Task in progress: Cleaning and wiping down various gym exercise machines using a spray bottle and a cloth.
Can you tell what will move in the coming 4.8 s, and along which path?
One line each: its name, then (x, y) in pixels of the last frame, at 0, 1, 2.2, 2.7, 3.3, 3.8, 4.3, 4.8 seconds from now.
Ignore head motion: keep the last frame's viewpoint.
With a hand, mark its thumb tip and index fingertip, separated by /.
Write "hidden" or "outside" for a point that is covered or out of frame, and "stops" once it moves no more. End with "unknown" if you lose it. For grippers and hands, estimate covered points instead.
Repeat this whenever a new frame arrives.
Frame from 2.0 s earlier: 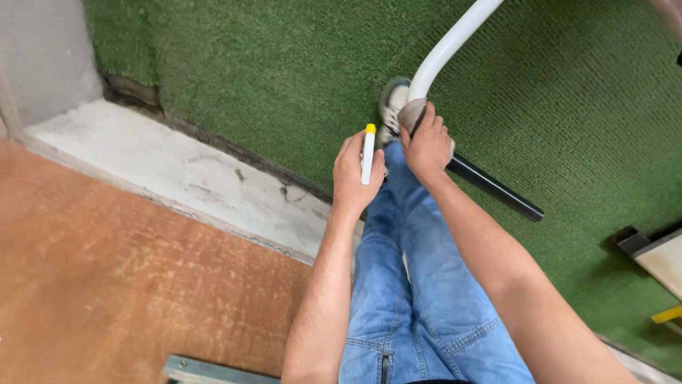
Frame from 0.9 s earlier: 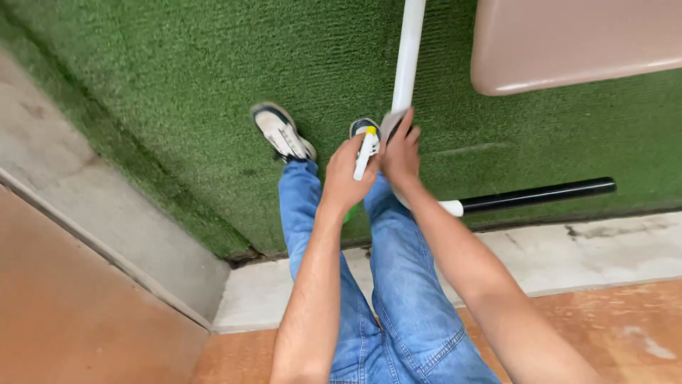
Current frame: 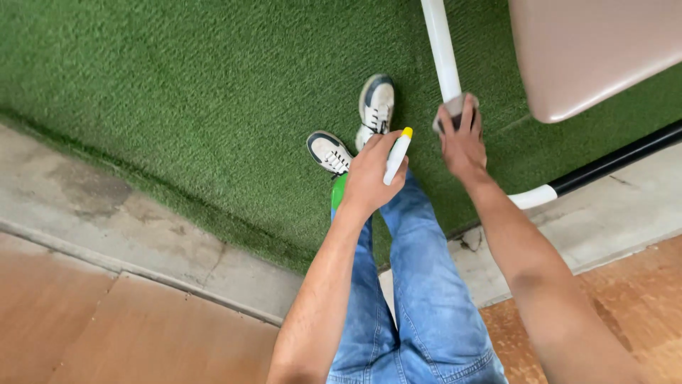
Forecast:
green spray bottle with white and yellow nozzle: (390, 165) (399, 53) outside (251, 20) (239, 90) (244, 90) (236, 88) (198, 49)
gray cleaning cloth: (454, 113) (430, 27) outside outside outside outside outside outside
left hand: (403, 161)/(400, 132) (424, 25)/(402, 3) outside outside (245, 68)/(221, 38) (246, 69)/(222, 41) (246, 74)/(211, 27) (210, 32)/outside
right hand: (442, 136)/(440, 107) (426, 38)/outside outside outside outside outside outside outside

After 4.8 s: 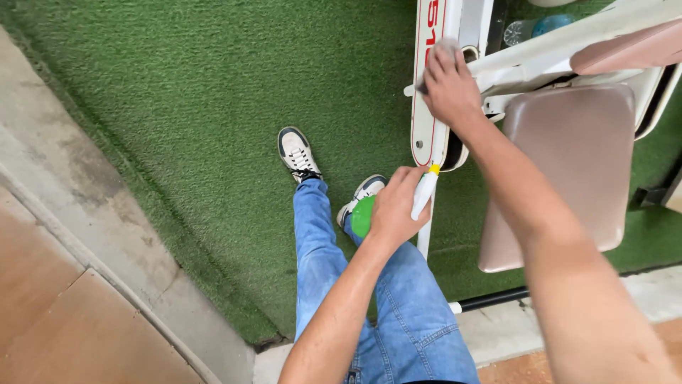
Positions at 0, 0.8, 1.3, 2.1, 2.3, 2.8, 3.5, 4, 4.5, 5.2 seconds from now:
green spray bottle with white and yellow nozzle: (416, 198) (433, 162) (525, 191) outside hidden outside hidden hidden outside outside
gray cleaning cloth: (443, 60) (489, 86) (527, 60) outside (656, 33) hidden hidden outside (499, 22) outside
left hand: (426, 197)/(427, 166) (450, 159)/(456, 121) (541, 194)/(560, 151) outside unknown
right hand: (424, 97)/(429, 65) (527, 69)/(520, 54) (526, 43)/(569, 29) outside (656, 13)/outside unknown

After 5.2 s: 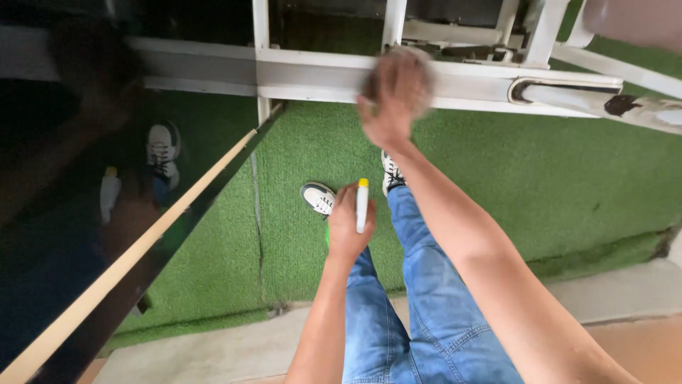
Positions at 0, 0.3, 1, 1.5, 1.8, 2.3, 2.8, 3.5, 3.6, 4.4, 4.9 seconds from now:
green spray bottle with white and yellow nozzle: (360, 208) (353, 204) (349, 188) (327, 197) (319, 205) (324, 203) (328, 214) (355, 206) (356, 210) (269, 286) (268, 273)
gray cleaning cloth: (400, 79) (416, 69) (415, 77) (324, 74) (359, 83) (318, 100) (464, 111) (474, 96) (484, 102) (216, 146) (256, 118)
left hand: (368, 201)/(359, 184) (362, 196)/(352, 180) (356, 180)/(344, 164) (333, 189)/(322, 177) (325, 196)/(312, 186) (332, 196)/(320, 180) (338, 206)/(328, 191) (364, 197)/(352, 182) (365, 201)/(353, 186) (282, 266)/(267, 251) (282, 258)/(264, 237)
right hand: (360, 97)/(386, 58) (392, 76)/(389, 59) (388, 106)/(380, 77) (310, 101)/(286, 69) (378, 107)/(372, 109) (340, 115)/(332, 112) (477, 130)/(469, 119) (471, 123)/(453, 91) (475, 135)/(475, 87) (208, 185)/(216, 105) (253, 106)/(253, 90)

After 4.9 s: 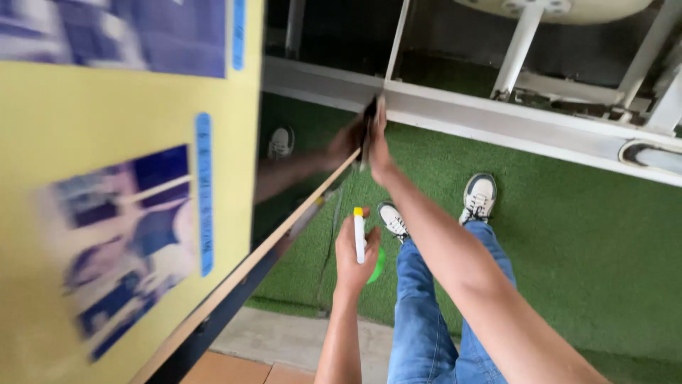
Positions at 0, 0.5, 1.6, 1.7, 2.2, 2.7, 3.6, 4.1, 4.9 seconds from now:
green spray bottle with white and yellow nozzle: (362, 240) (353, 243) (349, 330) (358, 336) (351, 322) (325, 310) (319, 256) (324, 242) (341, 233)
gray cleaning cloth: (375, 126) (382, 75) (327, 36) (341, 32) (338, 261) (292, 194) (337, 140) (347, 129) (349, 115)
left hand: (375, 231)/(366, 212) (366, 234)/(359, 215) (361, 314)/(341, 291) (374, 318)/(348, 293) (354, 306)/(331, 289) (326, 297)/(305, 285) (319, 248)/(308, 238) (323, 234)/(316, 228) (342, 225)/(333, 221)
right hand: (378, 115)/(378, 105) (385, 66)/(389, 48) (306, 68)/outside (316, 51)/outside (331, 261)/(323, 188) (319, 223)/(275, 207) (349, 161)/(333, 149) (361, 149)/(344, 142) (366, 134)/(356, 126)

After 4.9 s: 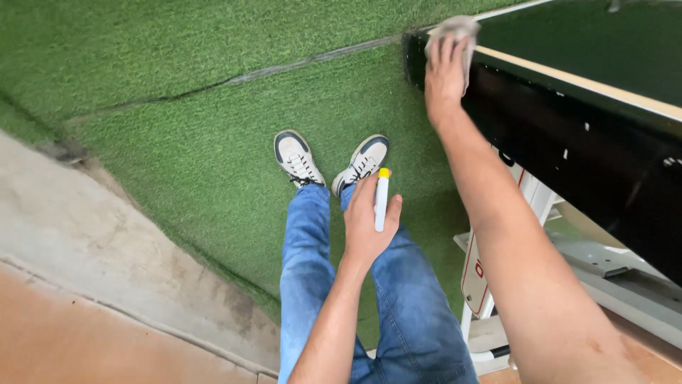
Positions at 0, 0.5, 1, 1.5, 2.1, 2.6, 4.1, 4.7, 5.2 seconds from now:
green spray bottle with white and yellow nozzle: (382, 203) (403, 258) (390, 267) outside hidden hidden hidden outside outside
gray cleaning cloth: (454, 43) (607, 113) (513, 111) outside outside outside outside (525, 47) (629, 41)
left hand: (395, 197)/(384, 174) (431, 257)/(416, 221) (415, 271)/(398, 237) outside unknown
right hand: (434, 84)/(433, 58) (543, 131)/(545, 97) (477, 152)/(479, 121) outside outside outside outside (496, 38)/(514, 26) (606, 31)/(651, 5)

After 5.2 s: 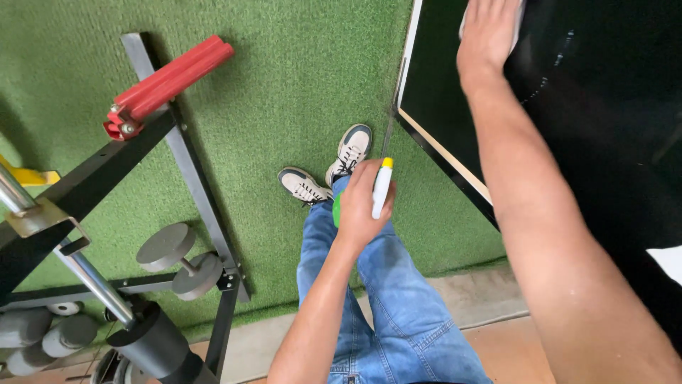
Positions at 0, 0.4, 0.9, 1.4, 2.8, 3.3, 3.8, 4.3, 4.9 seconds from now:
green spray bottle with white and yellow nozzle: (378, 192) (398, 186) (410, 206) (434, 249) (238, 190) hidden hidden hidden hidden
gray cleaning cloth: (494, 19) (451, 99) (492, 116) (641, 58) (521, 180) outside hidden hidden hidden
left hand: (390, 184)/(385, 161) (412, 181)/(406, 152) (422, 203)/(432, 170) (454, 250)/(472, 205) (254, 194)/(268, 118) unknown
right hand: (472, 38)/outside (433, 128)/(437, 103) (470, 153)/(480, 119) (581, 95)/(622, 33) (484, 192)/(474, 152) outside unknown

